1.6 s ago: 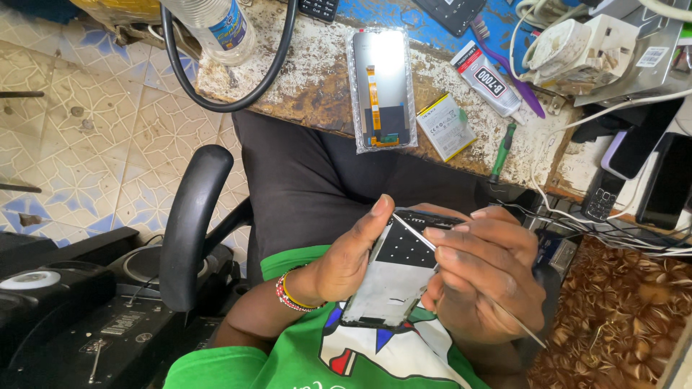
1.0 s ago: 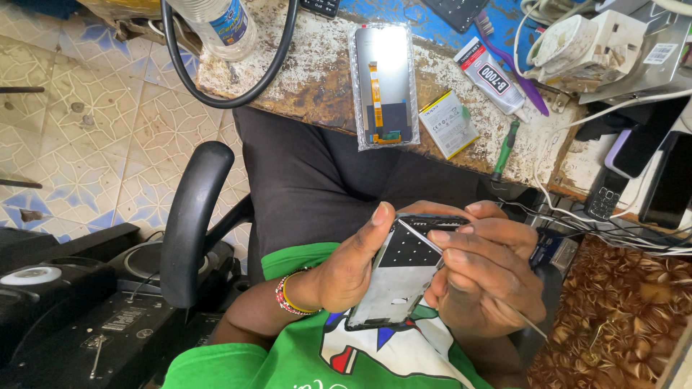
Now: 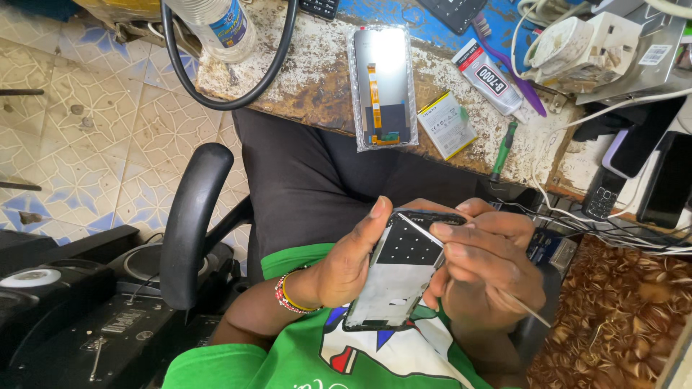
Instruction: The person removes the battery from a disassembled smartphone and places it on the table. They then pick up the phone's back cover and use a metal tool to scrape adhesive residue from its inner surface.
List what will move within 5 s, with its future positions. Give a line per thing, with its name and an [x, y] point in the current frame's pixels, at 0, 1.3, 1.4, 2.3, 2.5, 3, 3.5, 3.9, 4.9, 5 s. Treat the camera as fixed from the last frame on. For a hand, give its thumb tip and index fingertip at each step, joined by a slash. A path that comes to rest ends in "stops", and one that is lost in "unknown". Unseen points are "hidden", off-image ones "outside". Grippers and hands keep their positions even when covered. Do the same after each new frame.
metal tweezers: [474, 270] [477, 285] [469, 284] [460, 277] [466, 282] [462, 279] [469, 272] [505, 283] [462, 275] [463, 273]
left hand: [376, 219]/[415, 245] [364, 194]/[464, 208] [365, 192]/[466, 212] [379, 244]/[376, 199] [372, 204]/[407, 244] [383, 248]/[375, 200] [382, 246]/[378, 202] [372, 204]/[463, 210] [380, 199]/[462, 204] [379, 201]/[462, 203]
right hand: [430, 283]/[452, 257] [462, 287]/[461, 269] [452, 283]/[449, 275] [425, 315]/[445, 267] [443, 286]/[449, 273] [446, 278]/[444, 268] [440, 273]/[452, 265] [478, 290]/[487, 268] [447, 268]/[452, 253] [450, 264]/[452, 250]

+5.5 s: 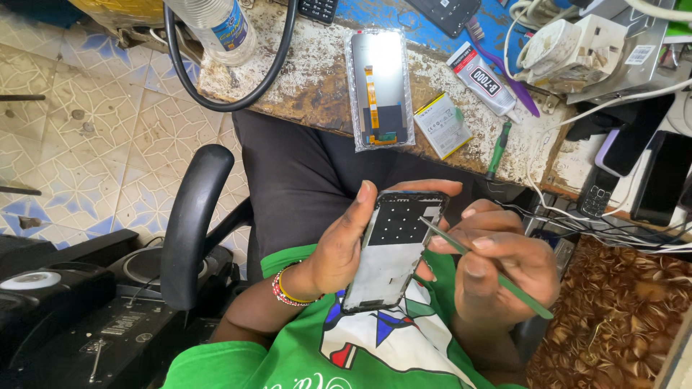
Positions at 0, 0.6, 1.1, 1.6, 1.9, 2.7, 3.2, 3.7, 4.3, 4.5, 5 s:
black and silver smartphone frame: [393, 251] [374, 246] [381, 255] [390, 263] stops
metal tweezers: [487, 268] [475, 261] [486, 269] [485, 279] [485, 279] [480, 273] [475, 266] [469, 264] [466, 262] [455, 267] [468, 266]
left hand: [367, 187]/[449, 192] [327, 192]/[436, 196] [358, 188]/[448, 197] [364, 212]/[418, 232] [370, 244]/[377, 202] [379, 245]/[371, 202] [384, 236]/[384, 194] [388, 248]/[384, 204] [388, 245]/[383, 201] [381, 238]/[379, 196] [389, 244]/[383, 196]
right hand: [474, 264]/[483, 254] [456, 247]/[468, 237] [461, 263]/[483, 253] [460, 263]/[463, 259] [465, 264]/[463, 259] [455, 254]/[455, 252] [451, 253]/[450, 247] [444, 250]/[436, 253] [441, 248]/[432, 242] [420, 300]/[412, 253] [436, 253]/[431, 245]

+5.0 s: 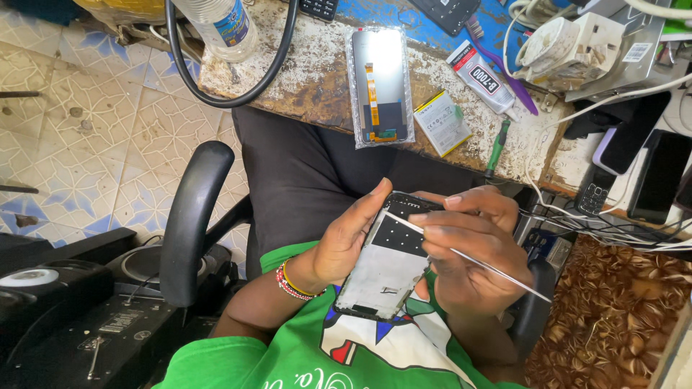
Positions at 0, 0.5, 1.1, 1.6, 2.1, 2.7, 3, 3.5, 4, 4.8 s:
black and silver smartphone frame: [389, 255] [391, 257] [391, 258] [396, 227] [391, 226] [391, 221] [386, 228] [385, 213] [321, 178] [326, 186]
metal tweezers: [468, 258] [470, 255] [467, 258] [468, 224] [437, 212] [451, 210] [417, 215] [429, 216] [485, 190] [524, 203]
left hand: [389, 240]/[384, 192] [385, 232]/[392, 191] [386, 196]/[436, 217] [374, 167]/[448, 177] [380, 174]/[446, 174] [380, 164]/[449, 158] [378, 162]/[441, 158] [370, 153]/[435, 160] [269, 117]/[361, 107] [273, 121]/[371, 117]
right hand: [437, 245]/[432, 238] [437, 242]/[441, 236] [439, 242]/[433, 238] [439, 245]/[403, 210] [405, 217]/[394, 208] [402, 226]/[412, 215] [389, 211]/[394, 188] [406, 225]/[403, 214] [462, 209]/[454, 224] [471, 204]/[485, 208]

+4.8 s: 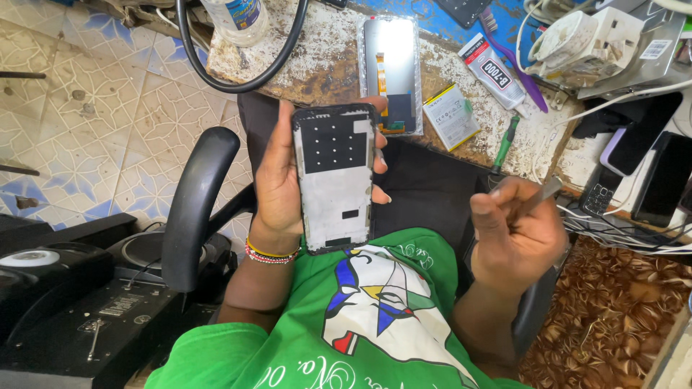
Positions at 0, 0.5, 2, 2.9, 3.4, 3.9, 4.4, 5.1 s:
black and silver smartphone frame: [336, 177] [394, 224] [392, 232] [395, 228] stops
metal tweezers: [534, 201] [516, 276] [437, 255] [450, 247] [449, 248] [450, 245] [450, 244] [461, 240]
left hand: [285, 110]/[384, 110] [373, 150]/[463, 180] [388, 166]/[420, 199] [382, 162]/[421, 177] [384, 161]/[426, 181] [377, 174]/[409, 161] [378, 168]/[411, 165] [383, 162]/[423, 177]
right hand: [480, 200]/[495, 205] [495, 279]/[480, 248] [405, 239]/[398, 236] [425, 240]/[420, 228] [423, 238]/[416, 231] [421, 234]/[417, 228] [420, 236]/[416, 227] [429, 231]/[425, 222]

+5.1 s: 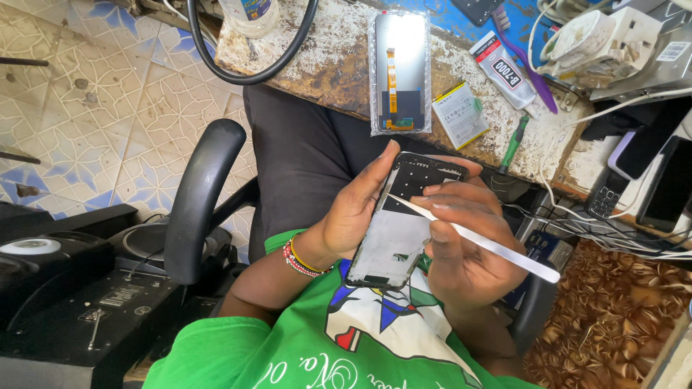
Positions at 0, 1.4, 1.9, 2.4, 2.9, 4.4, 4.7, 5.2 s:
metal tweezers: [474, 237] [471, 229] [467, 227] [465, 229] [465, 227] [453, 228] [462, 224] [453, 225]
left hand: [392, 156]/[433, 172] [392, 154]/[433, 169] [391, 154]/[434, 171] [395, 145]/[470, 170] [394, 143]/[468, 166] stops
right hand: [441, 226]/[437, 217] [441, 217]/[436, 212] [436, 221]/[431, 212] [434, 224]/[427, 217] [432, 222]/[424, 218] [421, 225]/[411, 222] [429, 220]/[424, 216] [421, 224]/[410, 221]

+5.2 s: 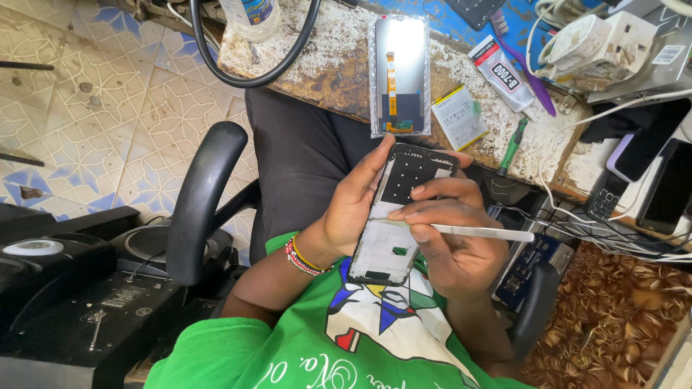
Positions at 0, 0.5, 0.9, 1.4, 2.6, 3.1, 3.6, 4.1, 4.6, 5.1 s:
black and silver smartphone frame: [400, 214] [375, 198] [377, 215] [378, 201] [370, 162] [373, 179] [361, 180] [363, 177] [363, 176] [363, 183]
metal tweezers: [452, 229] [507, 231] [488, 221] [517, 206] [411, 170] [406, 174] [397, 180] [401, 180] [401, 181] [403, 189]
left hand: [392, 144]/[464, 168] [352, 127]/[437, 144] [365, 155]/[438, 179] [354, 128]/[434, 139] unknown
right hand: [421, 227]/[410, 225] [479, 231]/[474, 215] [453, 201]/[458, 193] [489, 222]/[459, 213] [402, 178]/[394, 204] [400, 185]/[391, 205] [388, 193]/[384, 209] [391, 193]/[378, 205] [390, 193]/[386, 213] [389, 198]/[385, 221]

